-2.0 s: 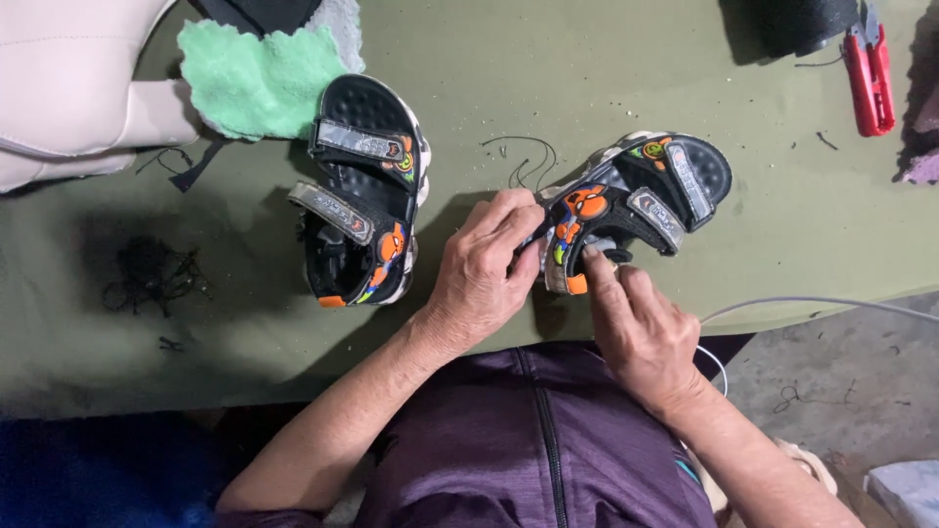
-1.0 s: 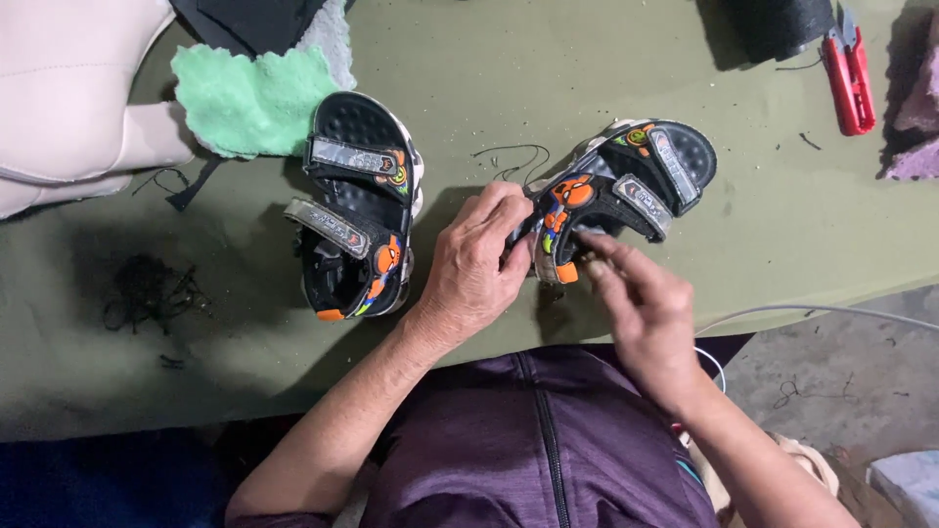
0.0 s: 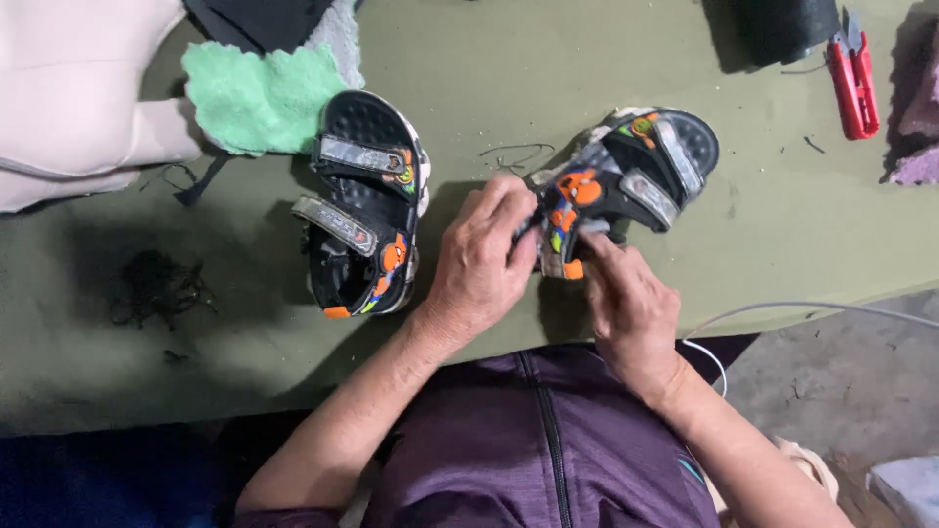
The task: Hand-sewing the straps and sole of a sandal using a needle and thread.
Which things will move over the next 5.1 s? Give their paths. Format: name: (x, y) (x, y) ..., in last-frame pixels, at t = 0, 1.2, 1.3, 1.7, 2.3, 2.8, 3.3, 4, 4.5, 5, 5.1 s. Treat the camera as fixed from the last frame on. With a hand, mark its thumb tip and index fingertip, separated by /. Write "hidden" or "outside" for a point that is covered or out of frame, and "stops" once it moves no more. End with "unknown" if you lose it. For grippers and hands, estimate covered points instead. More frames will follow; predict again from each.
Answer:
black sandal with orange Spider-Man patch: (622, 185) (608, 188) (610, 186) (613, 182) (604, 169) (605, 193) (627, 220) (625, 224) (627, 233) (617, 211) (619, 213)
left hand: (535, 233)/(536, 213) (525, 205)/(513, 221) (527, 202)/(513, 221) (525, 202)/(512, 221) (520, 200)/(512, 223) (543, 250)/(499, 227) (543, 239)/(524, 230) (537, 222)/(526, 223) (537, 218)/(529, 224) (518, 197)/(507, 211) (517, 195)/(503, 211)
right hand: (592, 266)/(586, 236) (593, 263)/(574, 235) (591, 261)/(572, 233) (591, 262)/(579, 230) (593, 248)/(572, 222) (594, 275)/(596, 247) (604, 284)/(598, 255) (609, 268)/(592, 241) (604, 283)/(597, 252) (616, 312)/(613, 275) (617, 303)/(617, 265)

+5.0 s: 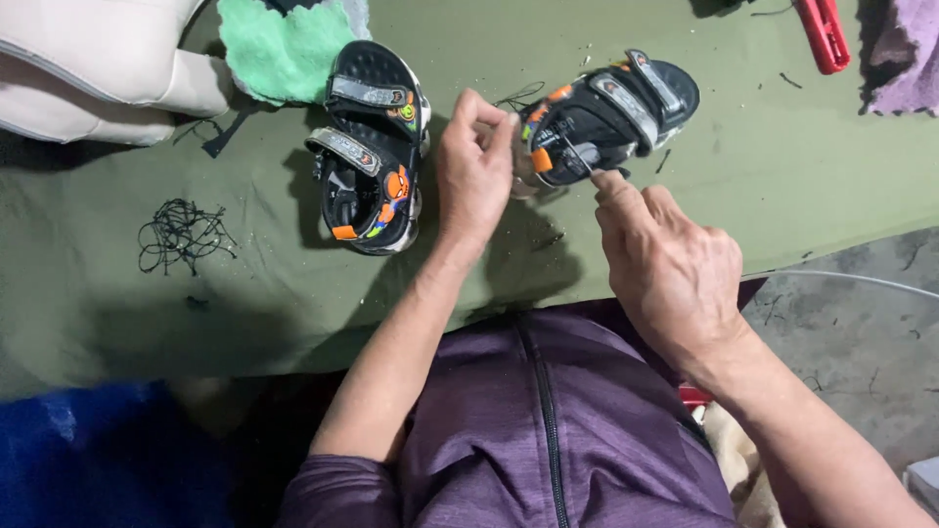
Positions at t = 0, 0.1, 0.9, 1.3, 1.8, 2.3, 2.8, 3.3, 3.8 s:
wooden-handled sewing awl: (596, 175) (596, 167) (581, 160) (585, 167) (589, 175) (594, 183) (578, 176) hidden hidden
left hand: (512, 118)/(503, 132) (511, 117)/(499, 132) (520, 123)/(506, 137) (521, 126)/(505, 137) (528, 132)/(518, 137) (531, 133)/(513, 132) (525, 144)/(507, 134) (553, 155)/(528, 140) (521, 129)/(509, 150)
right hand: (607, 212)/(601, 175) (607, 202)/(605, 165) (590, 192)/(585, 162) (586, 191)/(581, 162) (583, 194)/(572, 163) (596, 187)/(584, 161) (592, 197)/(581, 166) (603, 191)/(595, 162) (610, 209)/(600, 184)

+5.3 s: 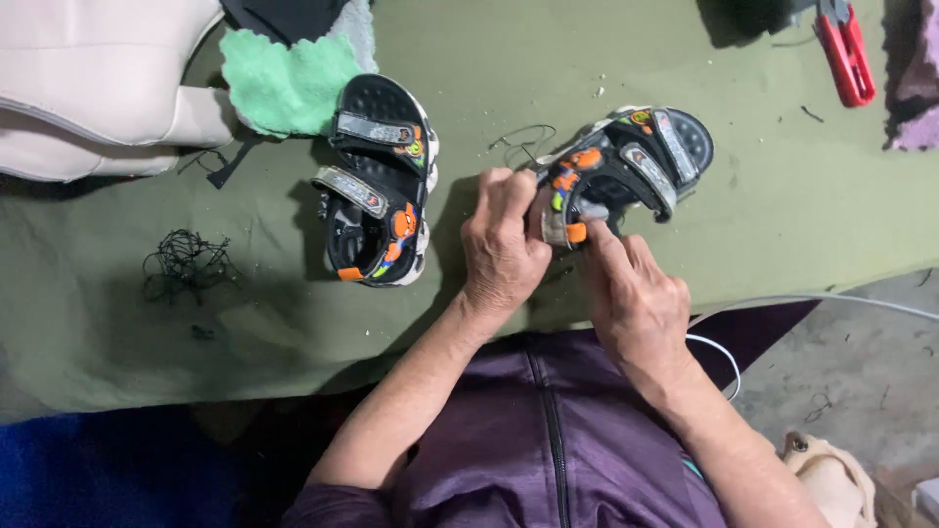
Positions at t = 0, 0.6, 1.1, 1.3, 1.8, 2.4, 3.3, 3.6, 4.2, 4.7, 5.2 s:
black sandal with orange Spider-Man patch: (622, 173) (616, 159) (613, 156) (608, 147) (612, 188) (588, 176) (571, 144) (570, 142) (570, 134) (568, 148) (588, 168)
left hand: (542, 188)/(535, 187) (543, 182)/(525, 174) (522, 163)/(519, 177) (511, 156)/(510, 176) (518, 198)/(512, 204) (535, 266)/(515, 241) (514, 240)/(500, 219) (509, 229)/(497, 220) (518, 227)/(497, 227) (522, 228)/(504, 226) (515, 244)/(510, 238)
right hand: (594, 253)/(583, 218) (592, 247)/(581, 210) (589, 240)/(579, 206) (586, 228)/(573, 197) (598, 241)/(596, 221) (588, 243)/(576, 214) (583, 231)/(567, 202) (583, 228)/(565, 199) (587, 217)/(561, 194) (582, 220)/(572, 195) (590, 251)/(595, 216)

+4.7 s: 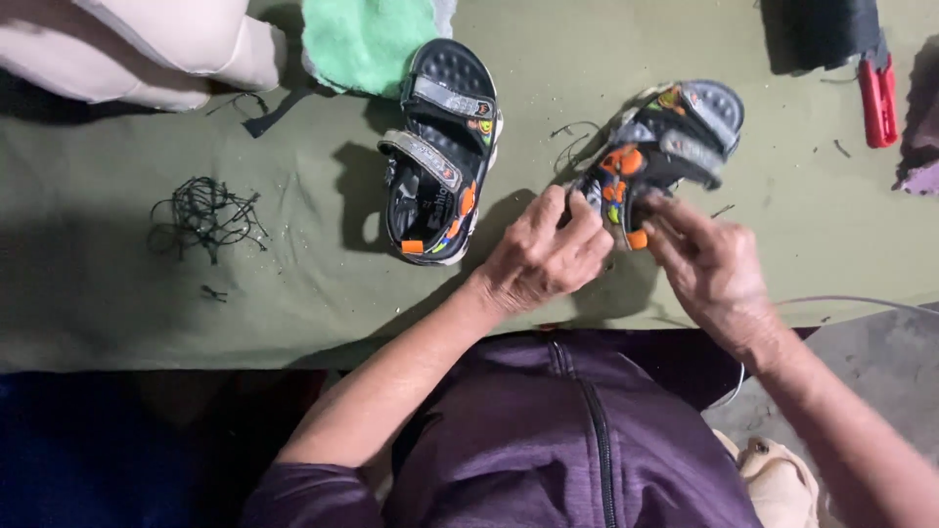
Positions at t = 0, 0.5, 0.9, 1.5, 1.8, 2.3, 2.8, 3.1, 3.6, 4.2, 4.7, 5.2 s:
black sandal with orange Spider-Man patch: (657, 161) (668, 184) (665, 182) (667, 196) (668, 176) (657, 166) (667, 177) (662, 187) (668, 196) (670, 237) (662, 225) (663, 222)
wooden-handled sewing awl: hidden (649, 251) (653, 254) hidden hidden hidden hidden (637, 245) (657, 273) (689, 316) stops
black sewing thread: (575, 141) (575, 141) (575, 141) (575, 141) (575, 141) (575, 141) (575, 141) (575, 141) (575, 141) (575, 141) (589, 178) (593, 182)
left hand: (607, 233)/(585, 227) (601, 247)/(594, 240) (600, 242)/(592, 216) (605, 259)/(589, 233) (605, 242)/(589, 227) (591, 217)/(588, 217) (596, 229)/(571, 174) (599, 203)/(579, 177) (602, 216)/(586, 195) (608, 241)/(595, 214) (599, 230)/(588, 200) (603, 231)/(596, 195)
right hand: (646, 233)/(639, 207) (638, 263)/(649, 230) (646, 265)/(653, 233) (664, 260)/(652, 234) (660, 246)/(648, 222) (663, 241)/(654, 256) (636, 253)/(659, 226) (625, 254)/(643, 237) (628, 253)/(644, 250) (638, 174)/(621, 173) (615, 190)/(608, 188) (645, 180)/(593, 183)

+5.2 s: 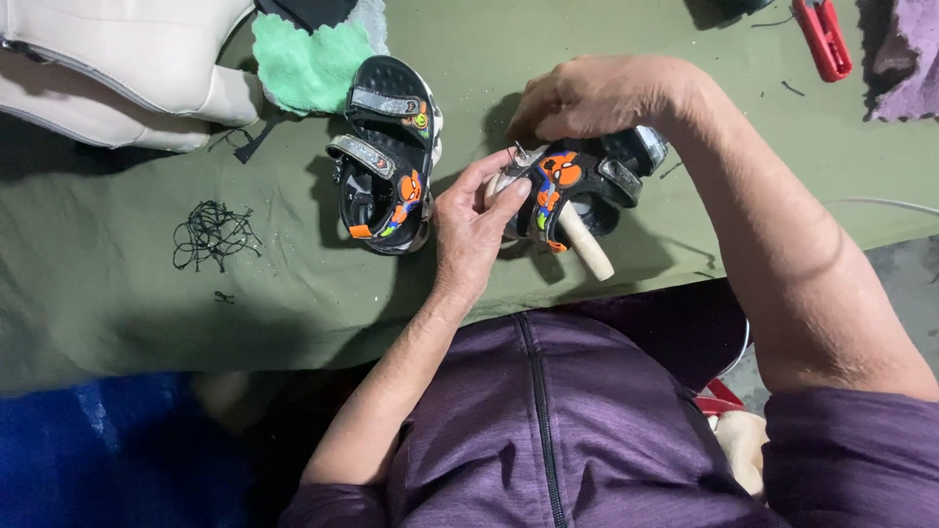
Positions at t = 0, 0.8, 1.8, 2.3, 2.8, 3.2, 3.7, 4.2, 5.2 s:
black sandal with orange Spider-Man patch: (581, 167) (584, 170) (581, 164) (595, 156) (598, 155) (595, 151) (600, 149) (595, 146) (607, 152)
wooden-handled sewing awl: (578, 232) (578, 232) (578, 232) (578, 232) (576, 219) (571, 217) (562, 214) (564, 213) (571, 226)
left hand: (526, 185)/(517, 154) (529, 181)/(519, 150) (531, 181)/(521, 159) (532, 181)/(524, 167) (518, 165)/(515, 162) (517, 148)/(511, 147) (520, 160)/(516, 155) (530, 163)/(519, 154) (531, 156)/(529, 152)
right hand: (548, 129)/(513, 144) (539, 115)/(551, 113) (583, 150)/(611, 137) (569, 206)/(616, 226) (562, 230)/(582, 217) (554, 233)/(579, 208) (554, 229)/(571, 208) (555, 228)/(572, 207) (560, 240)/(581, 221)

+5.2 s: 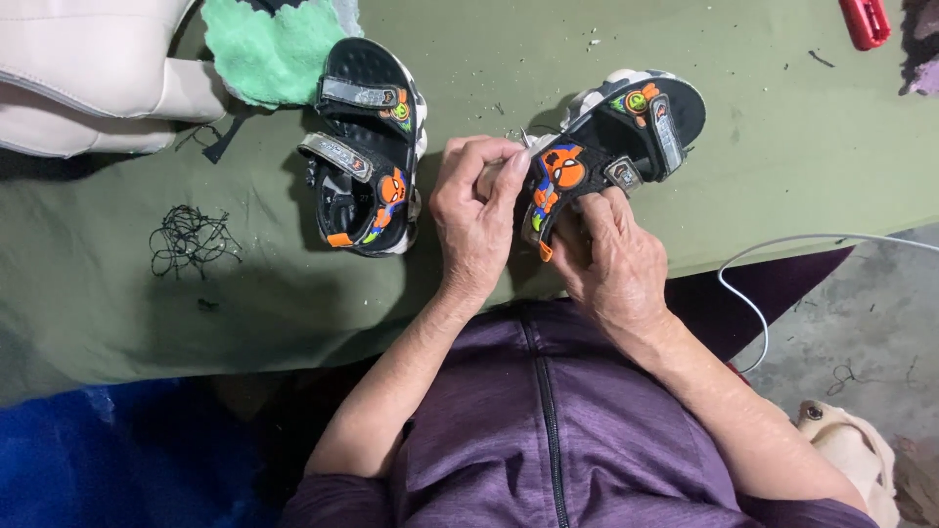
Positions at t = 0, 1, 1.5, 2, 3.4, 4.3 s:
black sandal with orange Spider-Man patch: (605, 147) (585, 152) (578, 148) (573, 152) (607, 157) (609, 155)
wooden-handled sewing awl: (566, 226) (573, 244) (573, 244) (573, 244) (573, 232) (573, 232)
left hand: (518, 154)/(517, 148) (521, 175)/(532, 161) (520, 173)/(532, 151) (519, 176)/(535, 156) (530, 174)/(499, 134) (537, 172)/(522, 142)
right hand: (556, 238)/(577, 217) (587, 143)/(609, 143) (592, 150)/(598, 154) (575, 140)/(590, 132) (561, 251)/(585, 228) (557, 249)/(574, 226)

